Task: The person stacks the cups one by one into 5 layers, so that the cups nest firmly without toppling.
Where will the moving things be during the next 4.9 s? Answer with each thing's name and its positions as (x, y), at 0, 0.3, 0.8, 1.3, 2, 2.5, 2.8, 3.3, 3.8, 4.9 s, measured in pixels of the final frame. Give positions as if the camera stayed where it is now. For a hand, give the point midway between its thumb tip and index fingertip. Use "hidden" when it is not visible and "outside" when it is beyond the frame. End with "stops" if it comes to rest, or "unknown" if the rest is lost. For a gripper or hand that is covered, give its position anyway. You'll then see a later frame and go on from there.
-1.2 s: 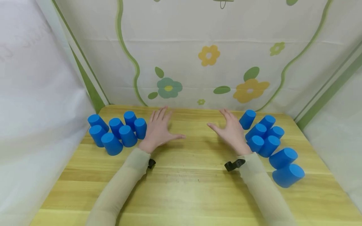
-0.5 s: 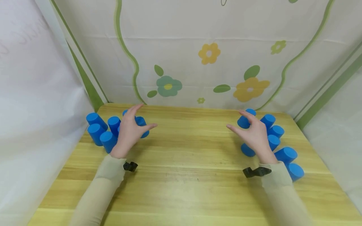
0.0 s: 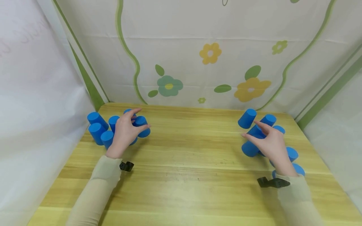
blue plastic cup: (143, 126) (146, 126) (157, 126) (161, 122) (168, 112) stops
blue plastic cup: (250, 148) (251, 147) (252, 146) (252, 146) (251, 146) (252, 145) (252, 146) (248, 140) (226, 136) (188, 114)
left hand: (144, 118) (146, 117) (155, 119) (160, 116) (168, 106) stops
right hand: (252, 127) (256, 133) (256, 137) (256, 140) (256, 140) (256, 140) (256, 140) (252, 135) (229, 130) (189, 108)

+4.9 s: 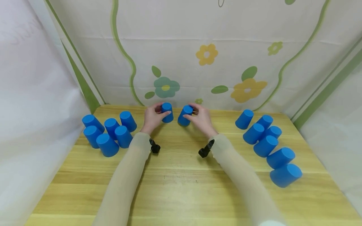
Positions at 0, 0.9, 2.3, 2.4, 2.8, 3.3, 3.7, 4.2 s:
left hand: (167, 107) (166, 107) (165, 110) (164, 110) (155, 114) (131, 124) (124, 127) (125, 129)
right hand: (186, 109) (179, 106) (181, 110) (183, 110) (200, 116) (233, 121) (253, 120) (260, 121)

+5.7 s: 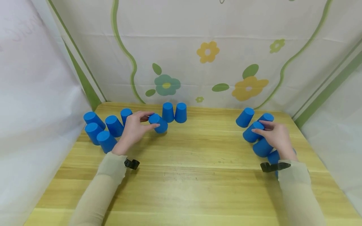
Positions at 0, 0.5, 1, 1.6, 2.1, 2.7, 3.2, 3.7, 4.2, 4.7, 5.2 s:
blue plastic cup: (158, 123) (181, 123) (196, 109) (195, 105) (195, 113) stops
blue plastic cup: (253, 132) (253, 132) (253, 131) (253, 132) (253, 132) (248, 128) (237, 119) (220, 117) (211, 115) (207, 115) (206, 115)
left hand: (156, 119) (179, 119) (194, 104) (196, 101) (197, 108) (197, 108) (190, 102) (154, 105) (126, 109) stops
right hand: (258, 126) (258, 125) (258, 125) (258, 126) (258, 126) (254, 122) (244, 113) (225, 111) (214, 108) stops

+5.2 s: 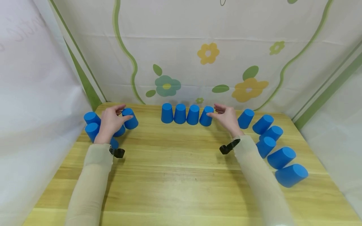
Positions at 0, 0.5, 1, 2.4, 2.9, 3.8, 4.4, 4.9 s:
blue plastic cup: (130, 118) (136, 120) (138, 123) (143, 129) (143, 129) (143, 129) (150, 120) (162, 104)
blue plastic cup: (246, 119) (246, 119) (246, 119) (236, 113) (228, 116) (219, 119) stops
left hand: (126, 110) (133, 112) (135, 115) (141, 122) (141, 123) (141, 125) (148, 116) (160, 100)
right hand: (212, 108) (233, 104) (249, 105) (243, 106) (234, 110) (223, 113) (231, 114) (251, 122)

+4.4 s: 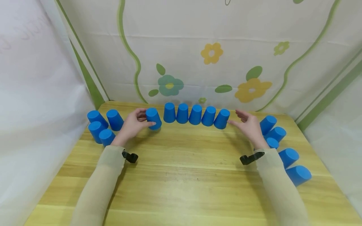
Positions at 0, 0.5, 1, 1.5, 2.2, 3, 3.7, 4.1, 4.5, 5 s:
blue plastic cup: (153, 119) (165, 103) (174, 97) (178, 99) stops
blue plastic cup: (271, 143) (271, 143) (271, 143) (266, 149) (265, 147) (257, 132) (242, 116) (231, 113) (230, 111) (222, 104)
left hand: (150, 116) (163, 100) (172, 93) (176, 96) (175, 96) (153, 104) (115, 128) (105, 133) (103, 133) (105, 136)
right hand: (233, 115) (254, 122) (271, 132) (272, 141) (272, 143) (265, 129) (246, 112) (237, 109) (236, 107) (227, 100)

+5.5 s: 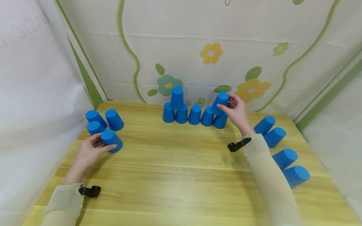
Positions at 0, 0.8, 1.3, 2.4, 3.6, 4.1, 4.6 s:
blue plastic cup: (112, 141) (121, 138) (134, 135) (163, 133) (181, 118) (190, 101) (191, 76)
left hand: (107, 140) (117, 137) (130, 134) (160, 131) (178, 113) (186, 98) (185, 73)
right hand: (224, 99) (228, 102) (234, 107) (264, 119) (284, 125) (282, 128) (283, 128)

